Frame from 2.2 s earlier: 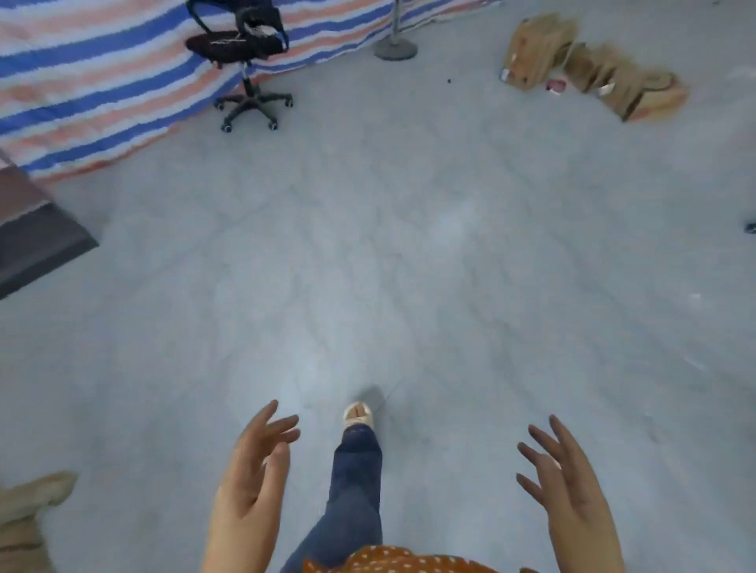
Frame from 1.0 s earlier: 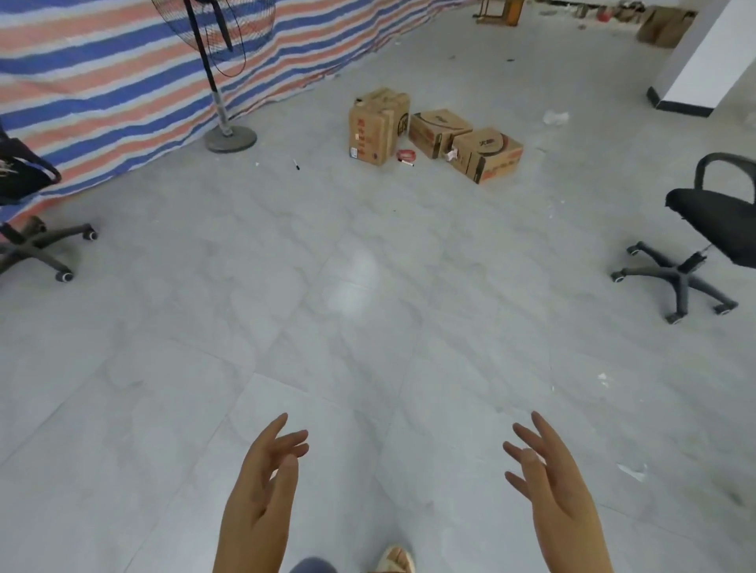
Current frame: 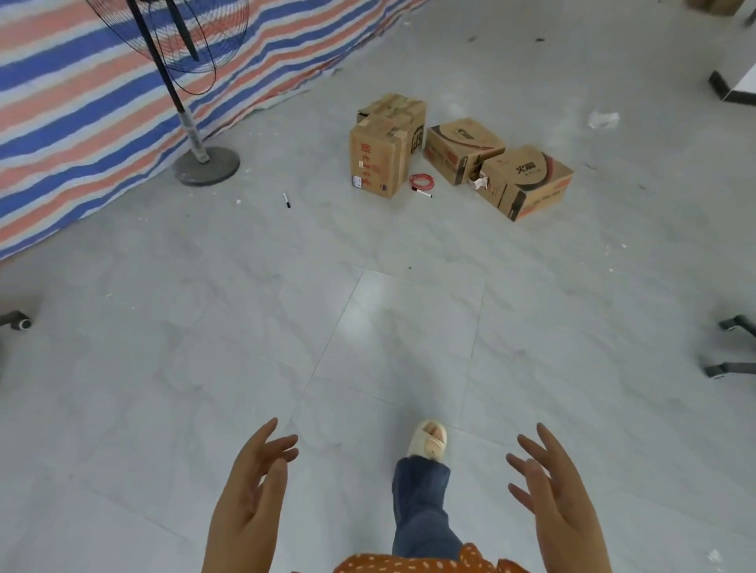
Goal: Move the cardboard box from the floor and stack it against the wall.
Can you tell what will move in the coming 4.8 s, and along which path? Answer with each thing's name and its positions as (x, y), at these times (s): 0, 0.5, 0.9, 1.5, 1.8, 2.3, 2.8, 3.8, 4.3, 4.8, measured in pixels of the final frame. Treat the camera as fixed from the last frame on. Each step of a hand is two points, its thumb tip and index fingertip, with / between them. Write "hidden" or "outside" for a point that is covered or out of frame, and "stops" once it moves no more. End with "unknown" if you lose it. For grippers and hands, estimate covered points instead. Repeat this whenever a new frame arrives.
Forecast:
cardboard box with white labels and red print: (379, 157) (379, 157) (379, 157) (379, 157) (379, 157) (379, 157) (379, 157) (367, 138) (340, 65) (330, 47)
left hand: (283, 458)/(295, 414) (382, 204)/(383, 183) (382, 109)/(383, 95) (374, 59)/(373, 54) (386, 48)/(388, 36) (363, 43)/(359, 41) (343, 80)/(342, 75) (350, 115)/(350, 122) (345, 41)/(340, 50) (351, 19)/(344, 26)
right hand: (517, 437)/(529, 414) (518, 222)/(521, 200) (486, 136)/(492, 131) (447, 63)/(452, 73) (453, 37)/(454, 35) (410, 12)/(411, 21) (382, 59)/(380, 60) (366, 100)/(366, 104) (358, 28)/(354, 33) (341, 5)/(336, 4)

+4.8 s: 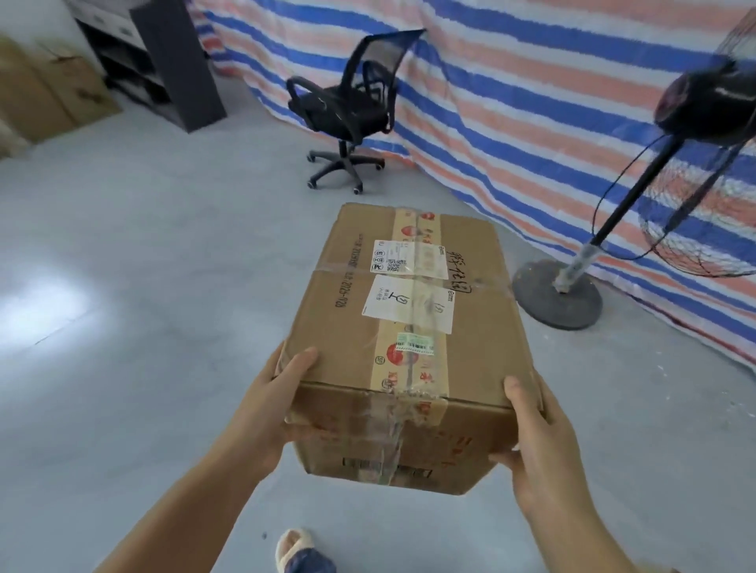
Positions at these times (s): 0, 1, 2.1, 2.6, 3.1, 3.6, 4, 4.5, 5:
cardboard box with white labels and red print: (408, 348) (129, 160) (59, 56) (41, 23) outside outside outside outside outside
left hand: (319, 349)/(318, 335) (32, 152)/(34, 156) outside outside outside outside outside outside outside
right hand: (518, 377)/(521, 361) (171, 120)/(171, 119) (82, 22)/(80, 20) outside outside outside outside outside outside

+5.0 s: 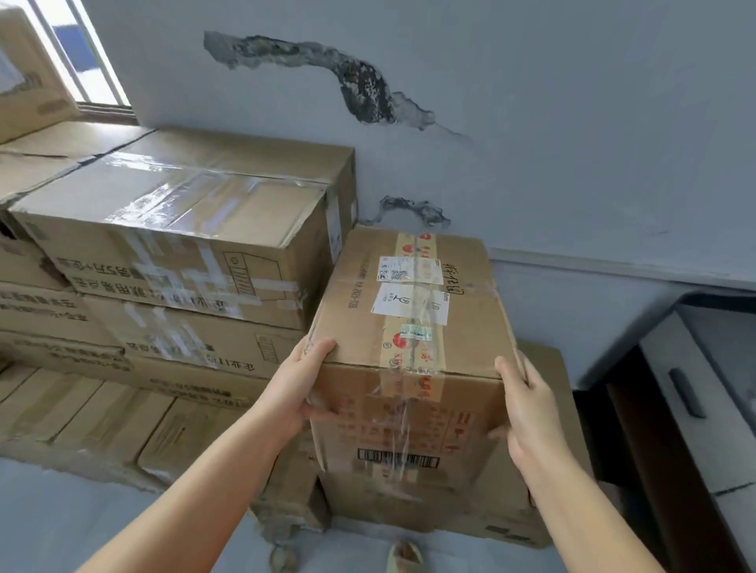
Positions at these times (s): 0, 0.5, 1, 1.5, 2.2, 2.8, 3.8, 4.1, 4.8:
cardboard box with white labels and red print: (411, 352) (401, 347) (401, 291) (395, 277) (393, 282) (393, 282) hidden hidden hidden
left hand: (331, 340)/(330, 333) (336, 363)/(339, 388) (350, 290)/(350, 312) (342, 286)/(346, 305) (319, 315)/(322, 302) (184, 468)/(245, 422) unknown
right hand: (499, 357)/(505, 340) (461, 368)/(480, 377) (455, 307)/(466, 307) (444, 295)/(457, 295) (462, 331)/(465, 304) outside unknown

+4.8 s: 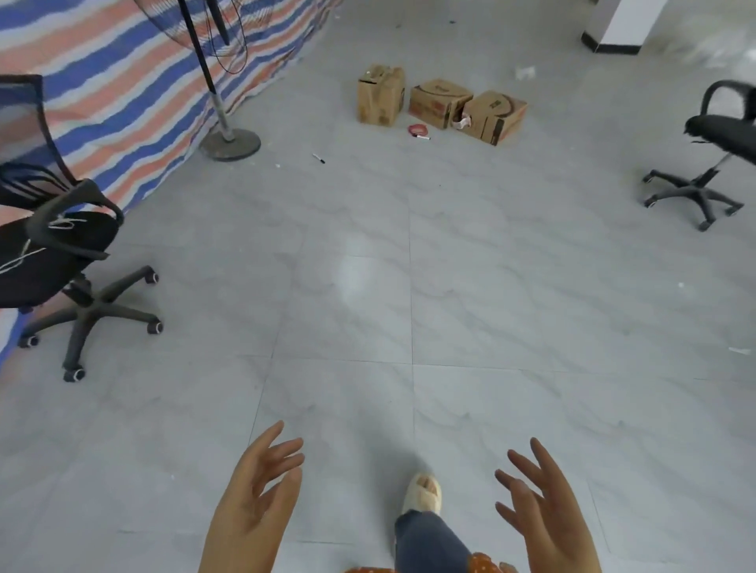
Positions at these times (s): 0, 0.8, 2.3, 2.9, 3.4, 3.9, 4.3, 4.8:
left hand: (292, 478)/(303, 433) (384, 185)/(382, 165) (383, 12)/(378, 14) outside outside outside (358, 47)/(354, 52) (364, 83)/(362, 87)
right hand: (529, 523)/(524, 439) (479, 167)/(490, 154) (438, 29)/(441, 23) (415, 0)/(421, 4) outside outside (390, 45)/(393, 48) (389, 85)/(394, 94)

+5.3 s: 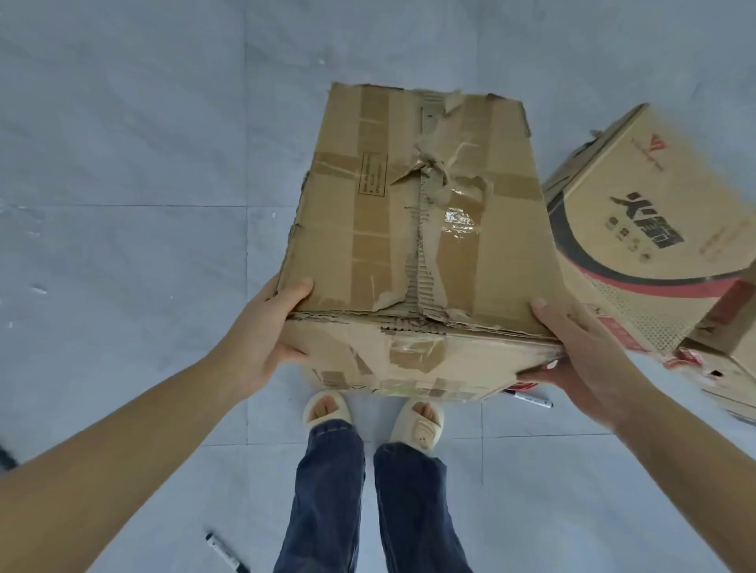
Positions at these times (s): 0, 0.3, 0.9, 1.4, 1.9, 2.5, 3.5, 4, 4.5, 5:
worn cardboard box with torn brown tape: (419, 242) (509, 248) hidden hidden hidden hidden hidden hidden hidden hidden
left hand: (310, 279)/(317, 267) (153, 317)/(173, 246) unknown
right hand: (537, 314)/(517, 281) outside unknown

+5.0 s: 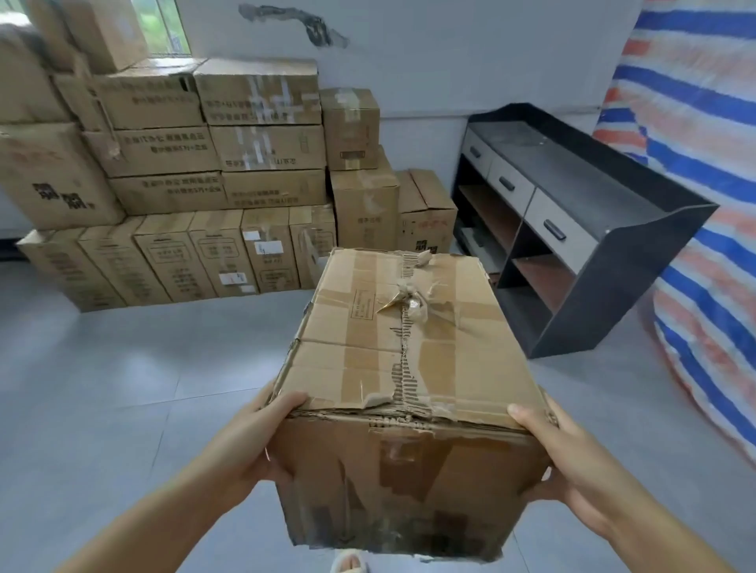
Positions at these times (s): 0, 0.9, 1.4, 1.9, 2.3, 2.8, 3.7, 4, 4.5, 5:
worn cardboard box with torn brown tape: (405, 399) (450, 254) (446, 203) (440, 165) (413, 176) (406, 183) (413, 181) stops
left hand: (305, 392)/(313, 372) (417, 175)/(415, 174) (410, 126)/(410, 124) (412, 106)/(411, 104) (402, 132)/(393, 134) (396, 150)/(389, 148) (402, 104)/(396, 98) (398, 104)/(392, 99) (396, 105)/(399, 101) (426, 120)/(438, 129)
right hand: (509, 401)/(503, 380) (508, 169)/(506, 166) (480, 124)/(479, 120) (465, 97)/(462, 95) (445, 128)/(444, 122) (439, 145)/(440, 138) (446, 99)/(446, 92) (441, 102)/(445, 99) (439, 101)/(457, 113) (431, 156)/(450, 164)

